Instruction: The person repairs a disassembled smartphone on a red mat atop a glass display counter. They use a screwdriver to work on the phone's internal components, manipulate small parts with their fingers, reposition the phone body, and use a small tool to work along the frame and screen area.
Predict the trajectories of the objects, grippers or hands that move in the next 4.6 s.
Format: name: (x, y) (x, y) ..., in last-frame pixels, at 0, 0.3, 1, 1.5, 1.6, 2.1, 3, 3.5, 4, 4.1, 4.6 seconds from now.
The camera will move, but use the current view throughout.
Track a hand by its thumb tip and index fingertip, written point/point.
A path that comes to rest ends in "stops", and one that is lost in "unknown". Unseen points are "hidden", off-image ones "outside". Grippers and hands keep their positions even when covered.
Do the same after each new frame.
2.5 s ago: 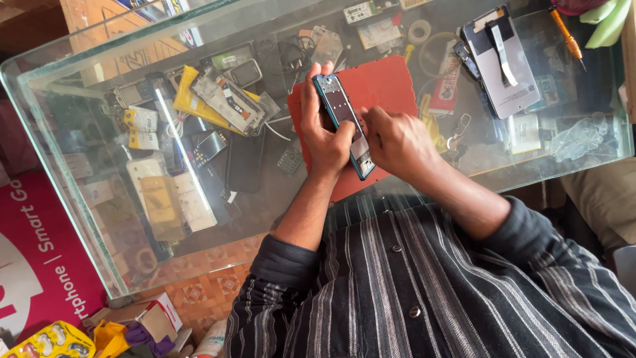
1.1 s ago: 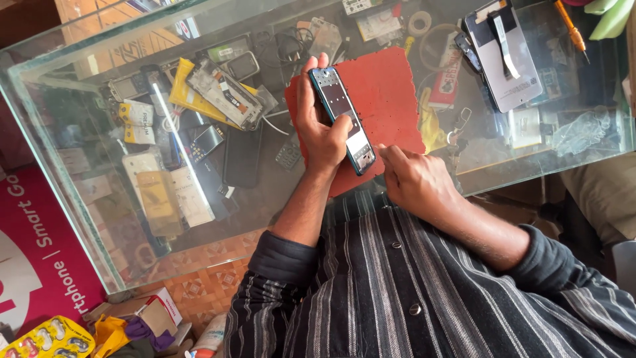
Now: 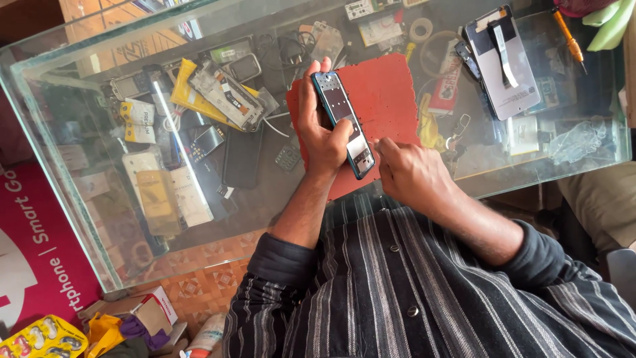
small thin metal scraping tool: (374, 142) (364, 124) (373, 143) (342, 78) (341, 77) (342, 80) (340, 78) (341, 76) (360, 114) (364, 122) (381, 158)
right hand: (377, 150)/(379, 146) (375, 143)/(377, 138) (384, 152)/(382, 146) (353, 93)/(349, 85) (352, 94)/(347, 85) (352, 93)/(347, 85) (351, 96)/(346, 83) (354, 93)/(353, 85) (367, 116)/(363, 110) (374, 129)/(370, 124) (393, 172)/(389, 165)

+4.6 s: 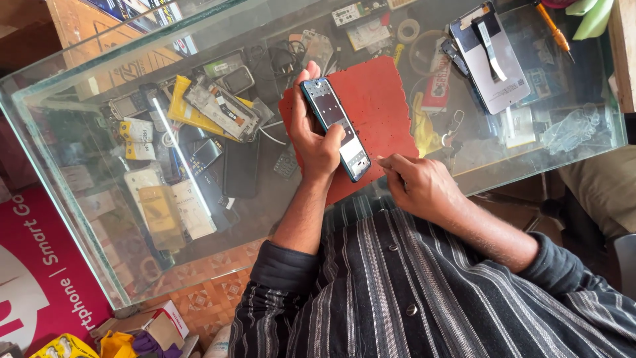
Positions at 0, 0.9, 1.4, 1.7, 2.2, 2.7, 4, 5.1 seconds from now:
small thin metal scraping tool: (378, 159) (379, 164) (381, 164) (380, 164) (378, 163) (376, 161) (334, 84) (383, 159)
right hand: (391, 172)/(386, 166) (396, 180)/(386, 169) (398, 182)/(386, 167) (397, 183)/(385, 168) (394, 183)/(381, 164) (391, 183)/(377, 161) (346, 104)/(335, 86) (402, 170)/(392, 161)

